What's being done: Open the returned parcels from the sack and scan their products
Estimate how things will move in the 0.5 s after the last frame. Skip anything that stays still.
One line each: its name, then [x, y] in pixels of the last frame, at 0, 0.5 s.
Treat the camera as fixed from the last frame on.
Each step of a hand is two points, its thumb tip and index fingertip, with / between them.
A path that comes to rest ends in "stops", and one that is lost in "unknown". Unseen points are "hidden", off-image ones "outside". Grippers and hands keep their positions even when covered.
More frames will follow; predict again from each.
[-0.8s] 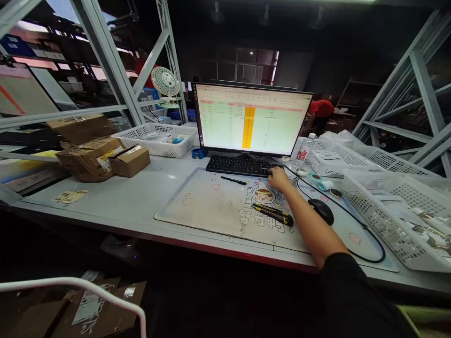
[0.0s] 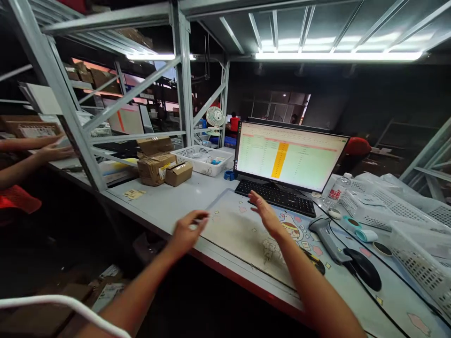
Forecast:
right hand: [257, 198]/[250, 190] [273, 201]/[277, 191]

